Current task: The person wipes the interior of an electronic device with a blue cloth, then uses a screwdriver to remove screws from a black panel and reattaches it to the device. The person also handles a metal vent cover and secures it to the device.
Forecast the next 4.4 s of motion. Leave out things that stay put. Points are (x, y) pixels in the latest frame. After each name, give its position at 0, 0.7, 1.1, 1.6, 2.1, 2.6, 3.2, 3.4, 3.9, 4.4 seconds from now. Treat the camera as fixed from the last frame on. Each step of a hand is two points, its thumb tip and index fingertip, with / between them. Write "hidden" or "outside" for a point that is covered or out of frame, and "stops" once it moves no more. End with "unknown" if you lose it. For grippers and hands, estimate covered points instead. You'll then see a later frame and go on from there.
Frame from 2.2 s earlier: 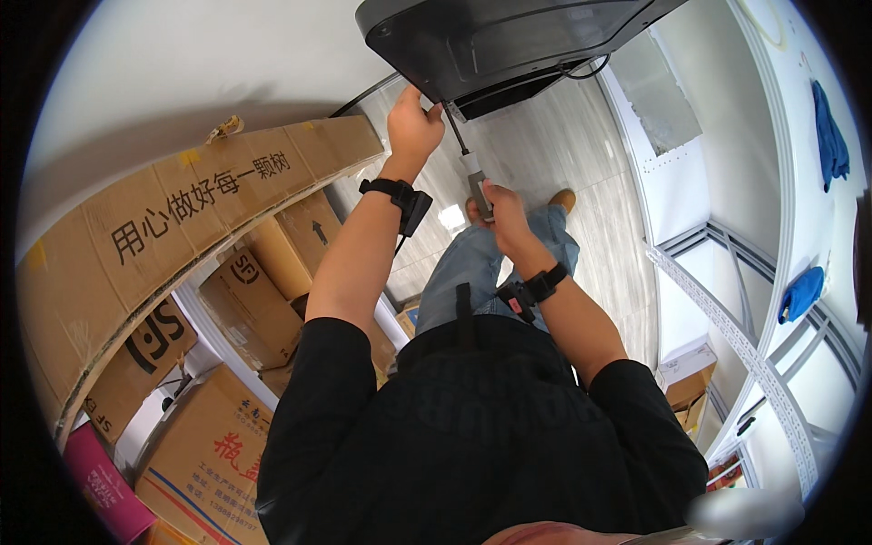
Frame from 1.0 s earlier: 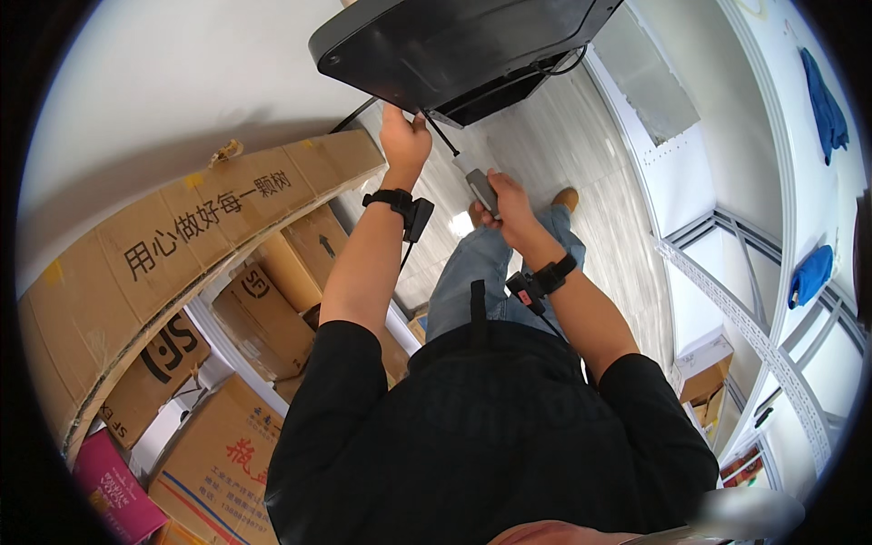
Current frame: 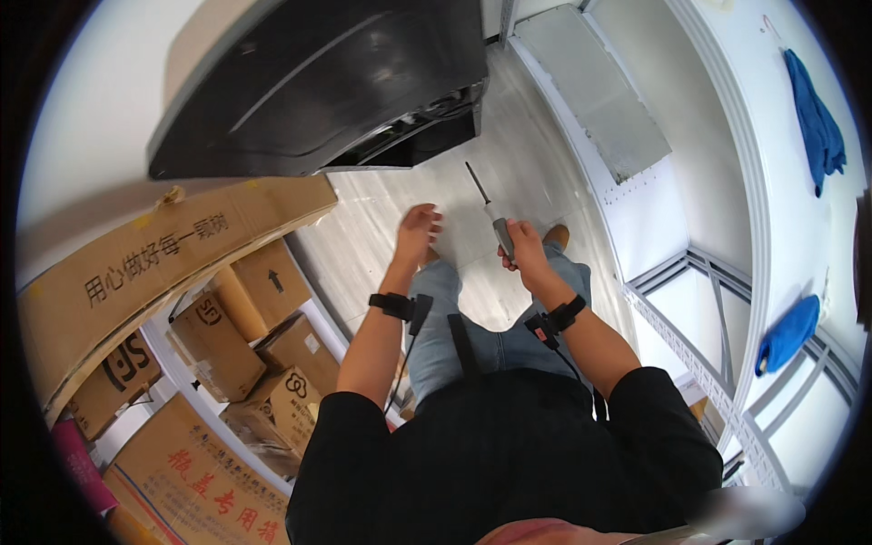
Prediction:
grey-handled screwdriver: (493, 213) (551, 149) (574, 155) (586, 160) (596, 154) (608, 156) (614, 158) (611, 155) (535, 100) (481, 121)
metal panel with round vent: (594, 90) (594, 90) (594, 90) (629, 130) (625, 128) (615, 131) (594, 129) (592, 128) (617, 101) (574, 115)
small screw: hidden hidden hidden (653, 179) (656, 184) (626, 188) hidden hidden hidden hidden
left hand: (429, 211)/(433, 207) (554, 144)/(556, 145) (586, 159)/(582, 158) (597, 159)/(594, 158) (607, 158)/(605, 153) (619, 162)/(621, 153) (625, 161)/(628, 150) (621, 156)/(627, 145) (549, 100)/(553, 89) (499, 113)/(491, 100)
right hand: (508, 219)/(504, 232) (591, 158)/(591, 163) (656, 175)/(654, 178) (651, 181)/(656, 181) (661, 183)/(661, 184) (629, 188)/(626, 184) (642, 169)/(640, 168) (646, 166)/(646, 163) (699, 129)/(696, 127) (666, 112)/(663, 102)

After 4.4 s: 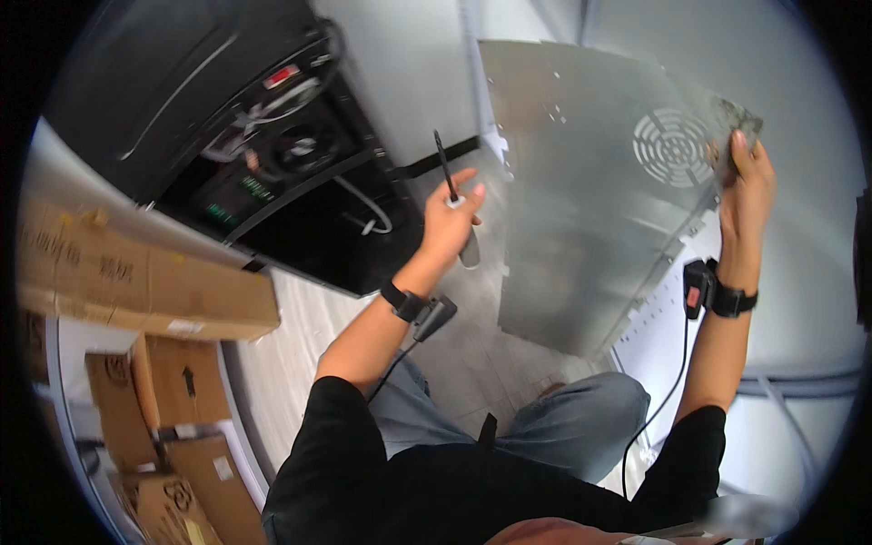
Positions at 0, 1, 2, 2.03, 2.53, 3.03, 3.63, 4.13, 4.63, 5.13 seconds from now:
grey-handled screwdriver: (456, 204) (296, 307) (290, 289) (289, 289) (289, 284) (283, 286) stops
metal panel with round vent: (599, 191) (364, 241) (363, 220) stops
left hand: (483, 188)/(474, 173) (297, 283)/(303, 285) (288, 264)/(293, 266) (288, 263)/(292, 265) (287, 259)/(290, 260) (282, 262)/(285, 263) stops
right hand: (738, 132)/(728, 123) (461, 78)/(445, 79) (336, 234)/(309, 181) (336, 231)/(310, 178) (320, 263)/(288, 218) (399, 190)/(385, 174) (475, 101)/(474, 92) (466, 98)/(467, 89) (467, 95)/(466, 91) (468, 105)/(470, 98)

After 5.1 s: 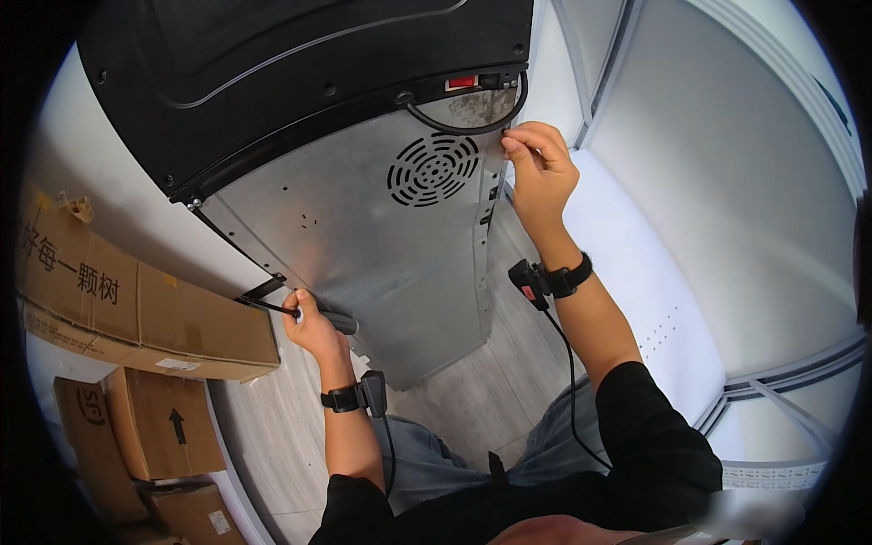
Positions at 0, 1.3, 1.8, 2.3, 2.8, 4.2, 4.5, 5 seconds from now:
grey-handled screwdriver: (302, 315) (303, 315) (303, 314) (306, 315) (333, 326) (686, 314) (686, 324) (683, 304)
metal panel with round vent: (386, 245) (380, 240) (386, 241) (387, 243) (459, 286) stops
small screw: hidden hidden hidden hidden hidden (670, 297) (665, 294) (651, 287)
left hand: (299, 290)/(299, 292) (297, 291)/(298, 292) (298, 290)/(299, 291) (303, 289)/(305, 294) (341, 298)/(341, 304) (656, 304)/(655, 297) (660, 298)/(660, 293) (641, 286)/(641, 285)
right hand: (506, 140)/(508, 134) (503, 134)/(504, 127) (500, 126)/(507, 116) (502, 125)/(510, 118) (505, 166)/(511, 160) (682, 324)/(680, 327) (683, 334)/(681, 337) (681, 319)/(682, 317)

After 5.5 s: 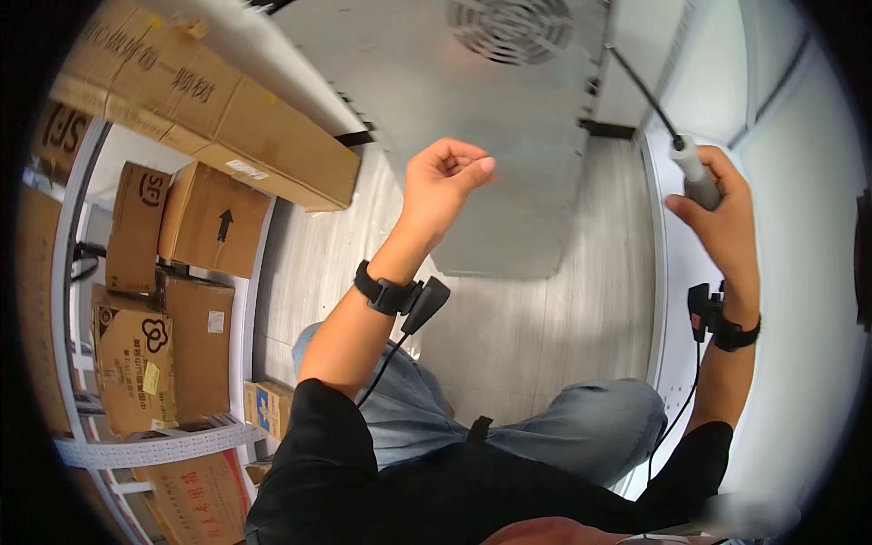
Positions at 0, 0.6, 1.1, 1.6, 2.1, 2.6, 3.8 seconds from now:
grey-handled screwdriver: (684, 153) (406, 78) (412, 71) (410, 66) (400, 64) (396, 65) (403, 70)
metal panel with round vent: (484, 116) (528, 124) (532, 119) (497, 112) (485, 112) (486, 115) (492, 117)
small screw: (490, 161) hidden hidden hidden (322, 50) (332, 37) hidden
left hand: (490, 160)/(485, 156) (430, 183)/(431, 172) (435, 167)/(441, 168) (386, 146)/(390, 147) (335, 61)/(340, 51) (345, 45)/(343, 36) (360, 39)/(342, 30)
right hand: (671, 199)/(681, 171) (424, 98)/(424, 79) (427, 91)/(428, 70) (428, 81)/(433, 65) (421, 79)/(429, 63) (419, 81)/(430, 69) (417, 92)/(428, 70)

